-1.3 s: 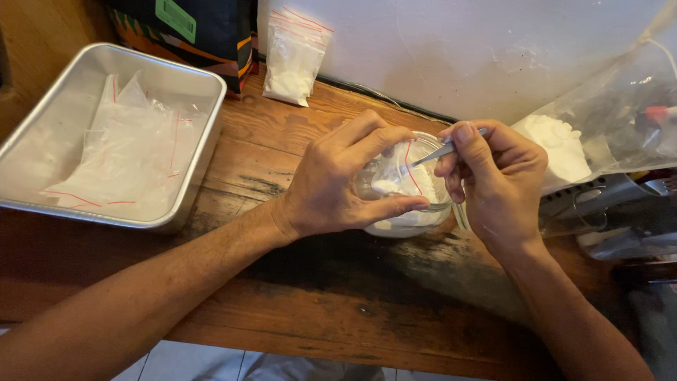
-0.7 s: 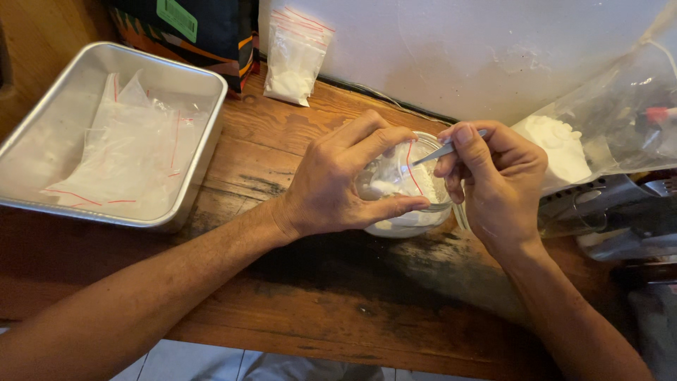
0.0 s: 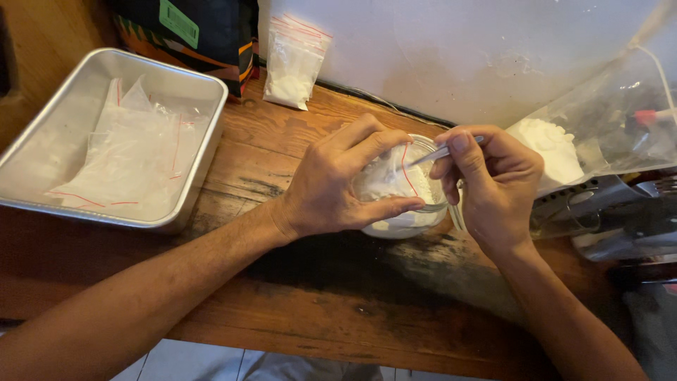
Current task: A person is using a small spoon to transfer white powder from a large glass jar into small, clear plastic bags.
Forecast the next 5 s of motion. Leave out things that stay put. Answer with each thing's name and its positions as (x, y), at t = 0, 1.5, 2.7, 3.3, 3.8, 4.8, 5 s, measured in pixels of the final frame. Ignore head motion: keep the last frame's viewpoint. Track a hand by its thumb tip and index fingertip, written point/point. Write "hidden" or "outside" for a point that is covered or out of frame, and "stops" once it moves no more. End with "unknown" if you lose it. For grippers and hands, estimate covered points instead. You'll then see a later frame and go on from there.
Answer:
small metal spoon: (431, 158) (477, 119) (468, 132) (435, 149) (436, 152) (435, 147) (426, 151)
small clear zip bag with red seal: (385, 177) (366, 133) (387, 165) (389, 169) (390, 170) (335, 110) (365, 134)
left hand: (422, 204)/(413, 141) (401, 147)/(373, 96) (422, 194)/(406, 131) (422, 200)/(409, 134) (424, 203)/(409, 135) (352, 94)/(362, 86) (397, 144)/(384, 101)
right hand: (459, 133)/(441, 144) (540, 97)/(510, 110) (520, 96)/(494, 114) (464, 125)/(447, 136) (465, 125)/(446, 137) (467, 117)/(456, 126) (432, 138)/(427, 141)

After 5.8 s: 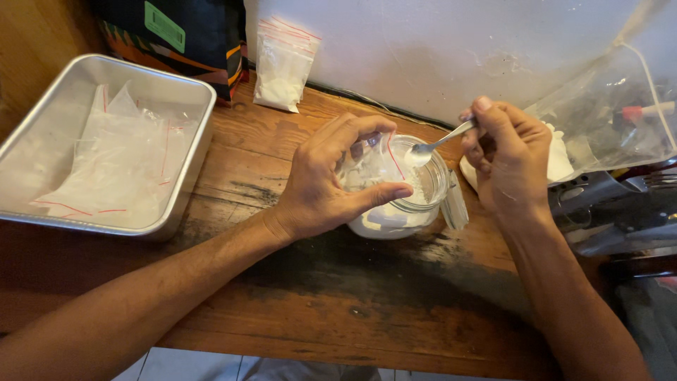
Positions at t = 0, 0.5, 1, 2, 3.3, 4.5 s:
small metal spoon: (446, 138) (435, 144) (447, 134) (439, 150) (422, 153) (420, 154)
left hand: (408, 191)/(393, 131) (411, 195)/(396, 134) (408, 189)/(394, 130) (406, 186)/(393, 128) (414, 203)/(397, 136) (414, 204)/(398, 135)
right hand: (479, 101)/(466, 117) (471, 117)/(452, 129) (504, 111)/(482, 119) (467, 109)/(454, 127) (450, 125)/(433, 139) (450, 126)/(434, 139)

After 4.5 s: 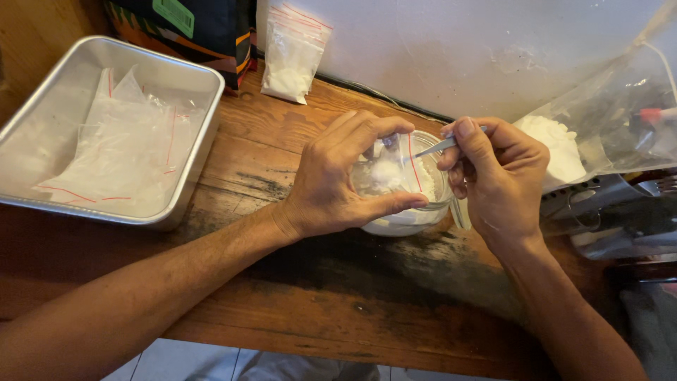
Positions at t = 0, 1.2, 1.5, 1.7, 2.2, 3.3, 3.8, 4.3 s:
right hand: (464, 122)/(447, 135) (465, 123)/(448, 136) (461, 125)/(444, 138) (459, 126)/(442, 138) (453, 118)/(435, 135) (477, 130)/(456, 145) (481, 133)/(460, 147) (484, 132)/(463, 145)

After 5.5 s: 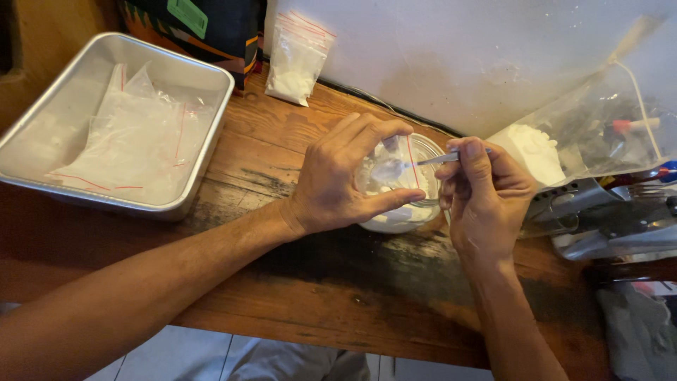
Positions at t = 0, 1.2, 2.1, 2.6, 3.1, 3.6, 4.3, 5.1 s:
small metal spoon: (432, 161) (459, 159) (434, 160) (430, 159) (441, 164) (471, 152) (435, 161) (435, 161)
small clear zip bag with red seal: (388, 167) (383, 160) (386, 165) (377, 154) (382, 158) (387, 164) (388, 168) (389, 169)
left hand: (423, 193)/(410, 132) (421, 183)/(405, 126) (422, 190)/(408, 129) (416, 169)/(399, 120) (421, 182)/(404, 127) (422, 191)/(408, 131) (422, 193)/(409, 133) (423, 197)/(411, 135)
right hand: (474, 144)/(455, 148) (491, 133)/(477, 151) (474, 144)/(455, 151) (454, 144)/(441, 150) (470, 138)/(456, 150) (526, 133)/(501, 148) (474, 142)/(459, 153) (477, 141)/(461, 153)

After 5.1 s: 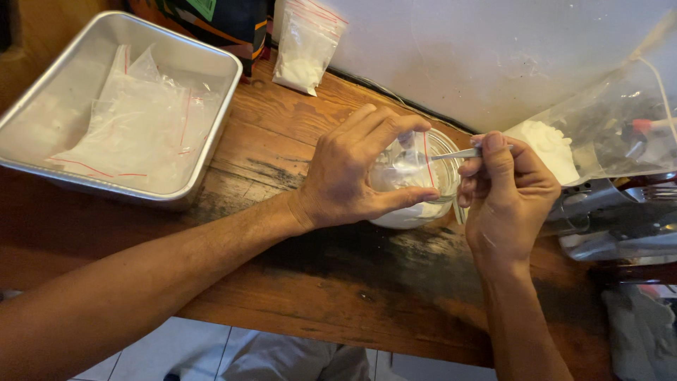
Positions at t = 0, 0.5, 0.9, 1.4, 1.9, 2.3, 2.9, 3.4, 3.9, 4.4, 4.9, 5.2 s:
small metal spoon: (450, 156) (449, 157) (448, 154) (448, 153) (472, 151) (428, 163) (475, 153) (461, 157) (449, 156) stops
small clear zip bag with red seal: (403, 163) (403, 164) (403, 163) (402, 162) (398, 157) (375, 125) (396, 152) (400, 162) stops
left hand: (438, 193)/(428, 127) (439, 191)/(428, 128) (442, 192)/(430, 122) (439, 189)/(427, 126) (439, 184)/(424, 122) (412, 131)/(395, 95) (437, 175)/(420, 119) (438, 190)/(424, 128) stops
right hand: (496, 136)/(477, 148) (497, 139)/(479, 145) (513, 148)/(492, 147) (498, 144)/(479, 141) (528, 139)/(508, 142) (451, 145)/(439, 152) (526, 129)/(502, 144) (513, 135)/(494, 150) (496, 137)/(477, 148) stops

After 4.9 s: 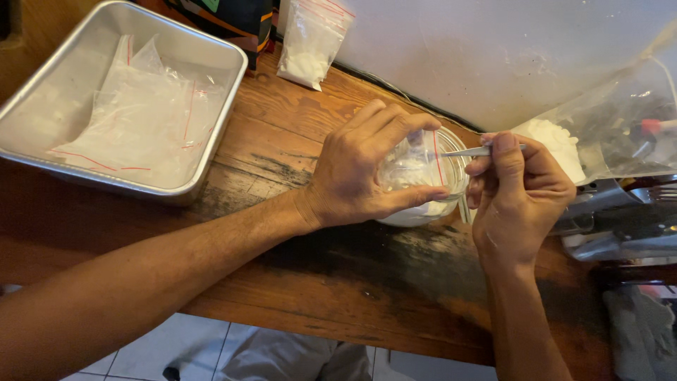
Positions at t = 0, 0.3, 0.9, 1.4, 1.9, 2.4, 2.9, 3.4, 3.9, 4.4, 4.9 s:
small metal spoon: (458, 153) (458, 153) (461, 151) (461, 155) (465, 159) (462, 162) (474, 146) (453, 167) (495, 147) (461, 154) (457, 154)
small clear zip bag with red seal: (410, 162) (411, 162) (412, 162) (413, 169) (411, 166) (412, 166) (391, 124) (391, 125) (404, 151) (409, 162) (408, 162)
left hand: (448, 194)/(438, 125) (449, 193)/(437, 126) (450, 190)/(439, 122) (452, 200)/(443, 131) (451, 193)/(442, 127) (451, 194)/(442, 128) (428, 138)/(417, 91) (428, 134)/(415, 96) (446, 180)/(431, 116) (449, 193)/(437, 123) (447, 192)/(437, 124)
right hand: (505, 136)/(488, 145) (507, 135)/(490, 145) (523, 146)/(502, 149) (510, 146)/(492, 146) (513, 150)/(492, 149) (519, 147)/(495, 150) (529, 130)/(510, 139) (489, 138)/(473, 150) (549, 129)/(531, 143) (513, 139)/(494, 150) (505, 139)/(488, 147)

